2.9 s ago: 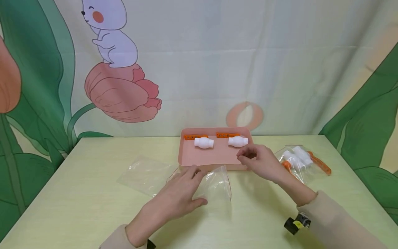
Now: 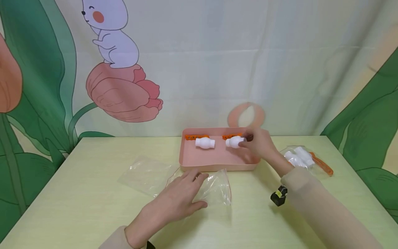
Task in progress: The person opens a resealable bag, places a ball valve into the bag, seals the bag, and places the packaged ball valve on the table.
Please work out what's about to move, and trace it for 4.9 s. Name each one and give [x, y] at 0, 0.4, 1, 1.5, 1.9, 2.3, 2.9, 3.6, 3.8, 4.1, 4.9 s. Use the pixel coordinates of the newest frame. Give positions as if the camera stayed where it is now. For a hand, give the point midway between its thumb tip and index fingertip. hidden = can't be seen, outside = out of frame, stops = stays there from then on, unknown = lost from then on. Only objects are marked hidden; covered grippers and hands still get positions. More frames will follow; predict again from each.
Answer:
white ball valve with orange handle: [235, 141] [237, 142] [240, 142] [241, 146] [241, 150] [241, 155] [239, 165] [233, 170] [232, 171] [230, 173] [225, 177]
clear resealable bag: [210, 188] [209, 188] [208, 186] [205, 182] [201, 179] [198, 176] [197, 176] [201, 183] [203, 184] [203, 185] [206, 182]
left hand: [202, 183] [201, 183] [201, 180] [199, 176] [194, 174] [192, 171] [190, 170] [196, 175] [198, 175] [200, 175] [202, 176]
right hand: [232, 140] [234, 139] [238, 140] [241, 144] [241, 147] [241, 151] [239, 158] [233, 162] [232, 164] [231, 166] [226, 168]

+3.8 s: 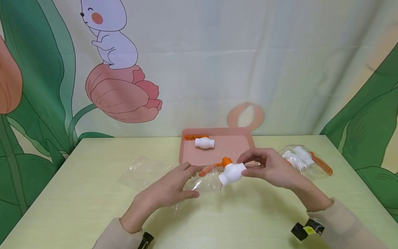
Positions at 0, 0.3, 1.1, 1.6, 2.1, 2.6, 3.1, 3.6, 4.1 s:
white ball valve with orange handle: [231, 172] [229, 174] [224, 177] [221, 179] [218, 181] [216, 183] [214, 180] [214, 177] [215, 176]
clear resealable bag: [202, 184] [203, 185] [206, 183] [207, 181] [209, 182] [211, 184] [211, 183] stops
left hand: [197, 176] [199, 175] [201, 176] [205, 177] [209, 176] [209, 178] [207, 176] stops
right hand: [232, 164] [230, 166] [226, 168] [224, 172] [221, 173] [219, 174] stops

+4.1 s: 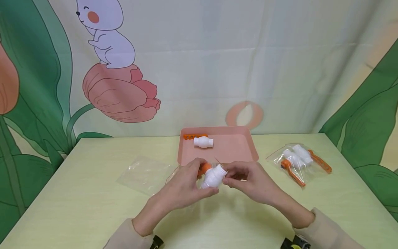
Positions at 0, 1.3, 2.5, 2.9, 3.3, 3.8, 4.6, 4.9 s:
white ball valve with orange handle: [213, 176] [220, 183] stops
clear resealable bag: [211, 180] [217, 187] [218, 186] [217, 186] [219, 186] [220, 186] [224, 187] [221, 188]
left hand: [207, 173] [203, 166] [203, 166] [202, 166] [203, 166] [204, 168] [210, 170] [209, 169]
right hand: [215, 172] [222, 167] [226, 165] [224, 169] [226, 170] [225, 170] [225, 168] [222, 169]

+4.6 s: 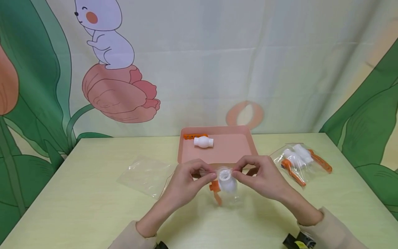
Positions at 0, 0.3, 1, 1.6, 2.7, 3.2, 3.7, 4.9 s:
clear resealable bag: [225, 187] [221, 188] [222, 190] [221, 190] [220, 191] stops
right hand: [225, 169] [222, 169] [220, 172] [219, 171] [217, 174] stops

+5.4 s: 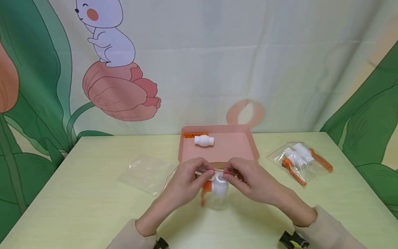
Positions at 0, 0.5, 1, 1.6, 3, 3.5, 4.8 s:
white ball valve with orange handle: [218, 185] [220, 186] [220, 181] [221, 171] [236, 171] [255, 169] [283, 179]
clear resealable bag: [216, 190] [218, 191] [221, 186] [221, 173] [235, 172] [252, 172] [280, 179]
left hand: [208, 168] [209, 169] [206, 164] [202, 160] [208, 163] [203, 170] [188, 172]
right hand: [217, 171] [217, 171] [223, 161] [212, 170] [226, 168] [244, 166] [271, 176]

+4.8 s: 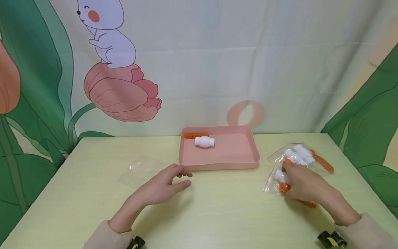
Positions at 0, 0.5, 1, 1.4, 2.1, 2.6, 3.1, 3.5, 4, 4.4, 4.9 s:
white ball valve with orange handle: [284, 180] [284, 174] [287, 171] [286, 172] [289, 171] stops
clear resealable bag: [281, 181] [282, 176] [285, 172] [284, 173] [293, 174] stops
clear resealable bag: [146, 172] [146, 172] [146, 172] [146, 172] [149, 174] [155, 180] [155, 182] [157, 185] [164, 190] [173, 191] [185, 195]
left hand: [188, 173] [183, 173] [179, 172] [176, 170] [163, 176] [168, 178] [167, 178] [168, 179] [173, 184] [181, 183] [193, 183]
right hand: [272, 177] [272, 170] [273, 166] [267, 167] [254, 172] [253, 173] [251, 177] [249, 178] [244, 180] [237, 183] [225, 185]

